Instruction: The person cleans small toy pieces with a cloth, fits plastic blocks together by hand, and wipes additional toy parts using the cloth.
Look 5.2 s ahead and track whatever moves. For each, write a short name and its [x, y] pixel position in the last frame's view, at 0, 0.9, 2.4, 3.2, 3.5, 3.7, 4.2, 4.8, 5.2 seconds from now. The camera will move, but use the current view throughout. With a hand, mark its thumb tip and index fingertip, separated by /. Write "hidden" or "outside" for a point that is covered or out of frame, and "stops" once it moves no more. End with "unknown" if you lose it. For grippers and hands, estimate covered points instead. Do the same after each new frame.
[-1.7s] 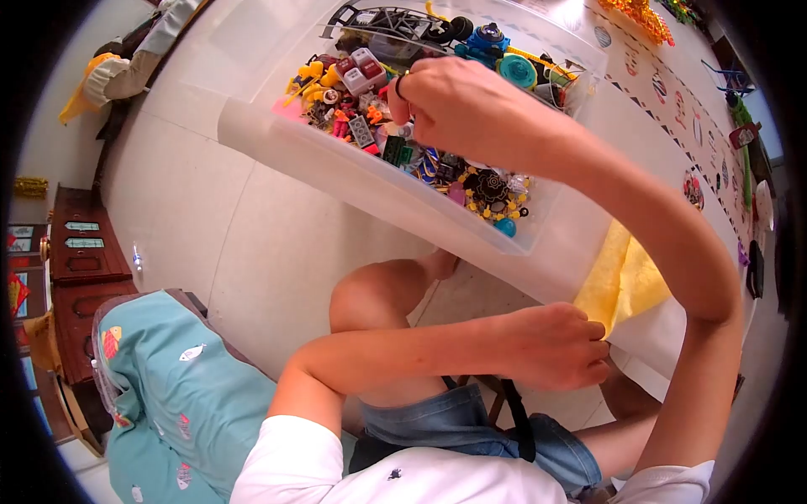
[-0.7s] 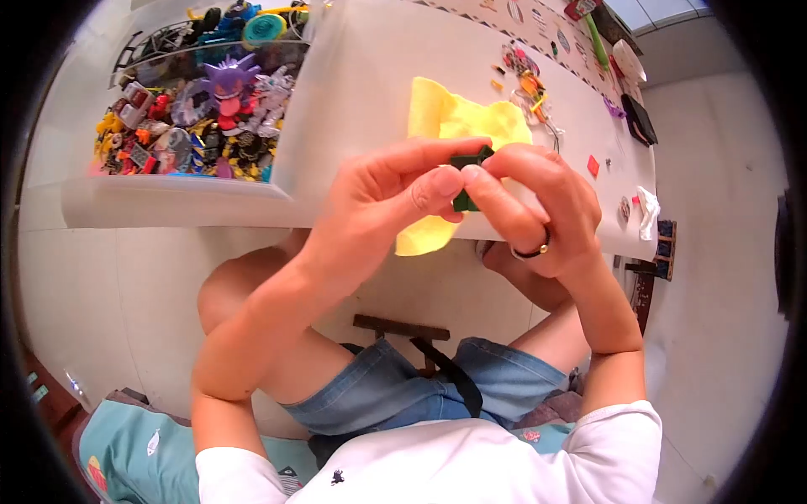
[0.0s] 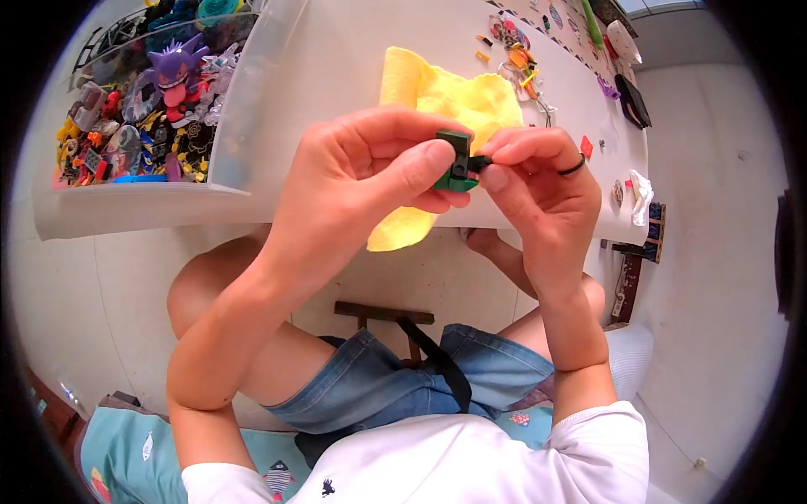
dark green block assembly: [454, 161] [460, 160] [482, 157] [464, 150] [463, 152] [461, 155] [458, 163] [457, 151] [461, 146]
small dark block: [478, 163] [490, 161] [505, 178] [478, 168] [480, 162] [479, 166] [476, 177] hidden hidden
left hand: [447, 141]/[459, 133] [450, 140]/[457, 141] [472, 189]/[468, 144] [457, 167]/[465, 131] [466, 177]/[469, 137] [462, 176]/[468, 139] [453, 182]/[466, 147] [454, 153]/[476, 142] [446, 129]/[471, 133]
right hand: [488, 178]/[504, 145] [489, 176]/[502, 136] [503, 183]/[522, 175] [481, 176]/[501, 151] [480, 174]/[499, 155] [481, 179]/[498, 160] [474, 191]/[496, 172] [494, 188]/[517, 147] [477, 180]/[493, 118]

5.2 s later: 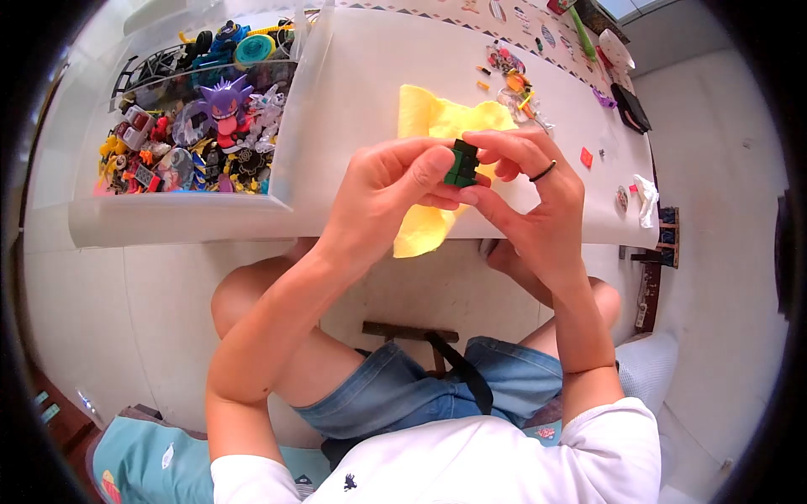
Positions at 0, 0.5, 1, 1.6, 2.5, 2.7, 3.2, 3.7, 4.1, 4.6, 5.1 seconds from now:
dark green block assembly: [462, 164] [214, 120] [186, 176] stops
yellow cloth: [444, 132] [444, 132] [444, 132] [469, 162] [507, 152] [509, 156] [515, 143] [528, 139] [537, 140] [529, 144] [521, 143]
black toy piece with red tip: [526, 146] [526, 146] [526, 146] [534, 144] [542, 142] [557, 134] [542, 137] [547, 139] [554, 153] [550, 163] [550, 154]
left hand: [444, 150]/[467, 153] [511, 229]/[508, 210] [492, 206]/[490, 193] [448, 128]/[436, 114] [507, 114]/[493, 104] [525, 129]/[515, 121] [534, 146]/[533, 139] [542, 142]/[542, 141] [555, 151]/[549, 167] [546, 150]/[536, 167] [538, 145]/[539, 158]
right hand: [474, 188]/[478, 138] [220, 132]/[199, 99] [358, 13]/[346, 2] [545, 145]/[548, 129] [546, 148]/[552, 139] [553, 146]/[561, 135] [543, 148]/[549, 132] [556, 154]/[568, 138] [563, 155]/[573, 139] [552, 172]/[571, 146] [545, 162]/[569, 147]

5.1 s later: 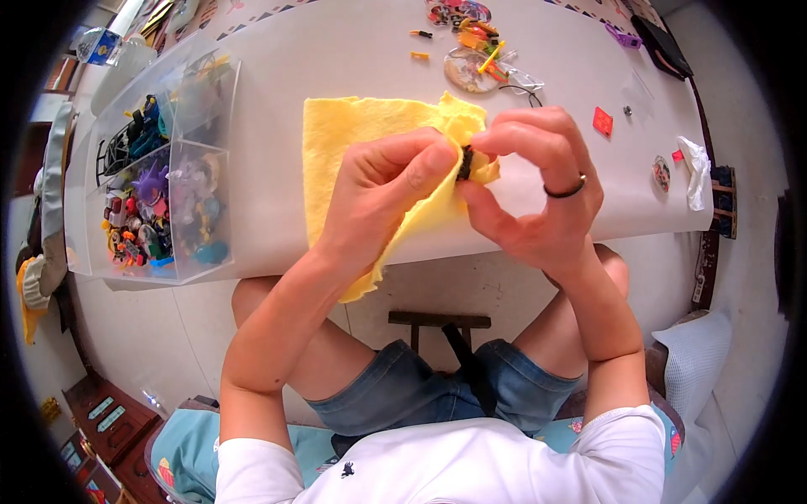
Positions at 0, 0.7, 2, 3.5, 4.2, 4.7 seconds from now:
yellow cloth: [385, 170] [387, 171] [388, 171] [364, 195] [388, 192] [393, 191]
black toy piece with red tip: [465, 163] [475, 185] [497, 172] hidden hidden hidden
left hand: [444, 152]/[462, 166] [448, 174]/[449, 168] [451, 184]/[457, 169] [336, 136]/[353, 134] [421, 146]/[433, 143] [422, 154]/[439, 147]
right hand: [468, 173]/[492, 147] [475, 190]/[494, 166] [484, 175]/[489, 146] [418, 52]/[424, 47] [443, 141]/[436, 126] [461, 141]/[459, 140]

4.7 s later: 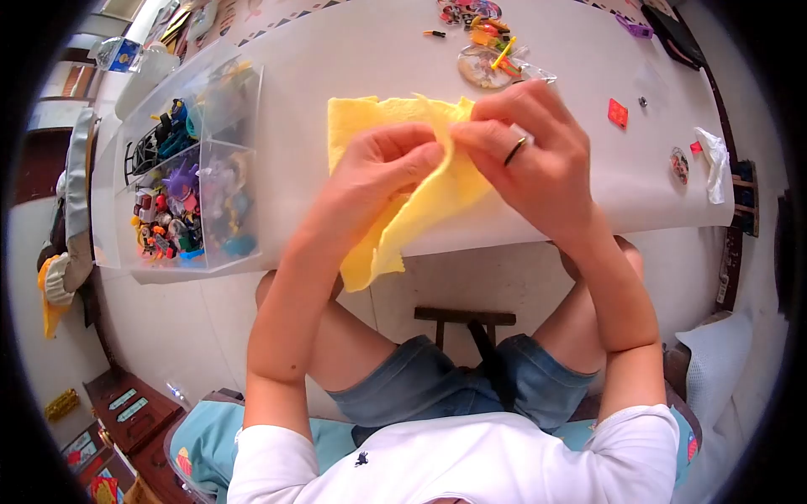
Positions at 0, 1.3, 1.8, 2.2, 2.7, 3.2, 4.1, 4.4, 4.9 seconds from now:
yellow cloth: [410, 183] [412, 175] [411, 171] [411, 172] [409, 172] [393, 163] [389, 175] [386, 178] [407, 174]
small orange-yellow toy piece: hidden [453, 153] [454, 148] [456, 144] [458, 140] [420, 39] hidden hidden hidden
small black and orange peg: [434, 33] [434, 33] [434, 33] [434, 33] [434, 33] [434, 33] [419, 30] [429, 120] [440, 137]
left hand: [436, 147]/[452, 140] [422, 132]/[431, 133] [432, 140]/[445, 120] [437, 140]/[442, 117] [437, 135]/[452, 123] [401, 123]/[423, 114] [382, 123]/[406, 119] [399, 127]/[423, 129] [412, 132]/[435, 134]
right hand: [472, 133]/[469, 133] [456, 161]/[463, 139] [467, 144]/[449, 115] [464, 158]/[452, 134] [464, 142]/[472, 121] [393, 67]/[381, 47] [423, 43]/[426, 33] [441, 123]/[429, 113] [481, 133]/[473, 123]

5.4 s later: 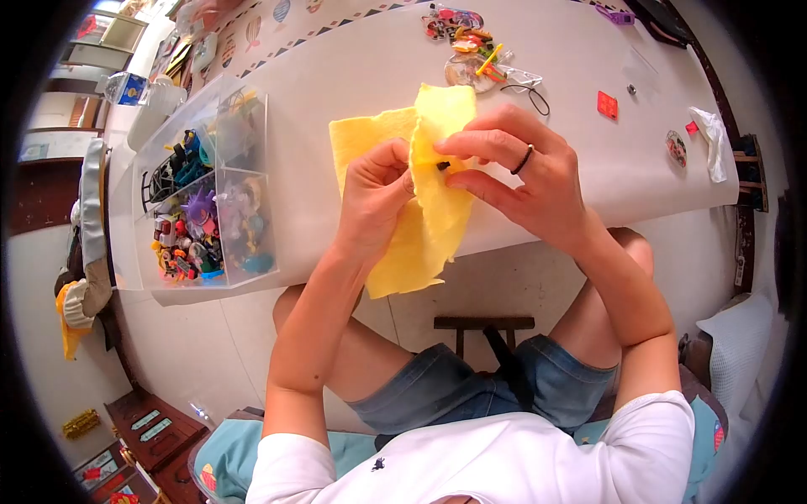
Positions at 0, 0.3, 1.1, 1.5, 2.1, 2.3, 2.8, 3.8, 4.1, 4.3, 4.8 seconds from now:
yellow cloth: [419, 195] [414, 198] [382, 175] [384, 166] [387, 191] [387, 198] [391, 187] [408, 186] [405, 193] [396, 194] [381, 199]
small black and orange peg: [443, 165] [459, 164] hidden hidden hidden hidden hidden hidden hidden hidden hidden
small gray pin: hidden hidden hidden hidden hidden hidden [441, 119] [444, 139] [435, 149] hidden hidden
left hand: [428, 162]/[429, 163] [434, 164]/[436, 168] [356, 134]/[389, 128] [351, 135]/[388, 123] [373, 138]/[406, 129] [384, 135]/[415, 130] [400, 131]/[426, 131] [406, 154]/[426, 144] [420, 157]/[430, 140] [415, 149]/[428, 139] [427, 145]/[443, 161]
right hand: [456, 174]/[450, 148] [473, 156]/[470, 145] [398, 9]/[408, 2] [437, 19]/[441, 14] [421, 131]/[409, 119] [444, 139]/[423, 121] [457, 120]/[441, 111] [461, 140]/[461, 125] [447, 153]/[446, 140] [440, 154]/[439, 144] [458, 137]/[465, 134]

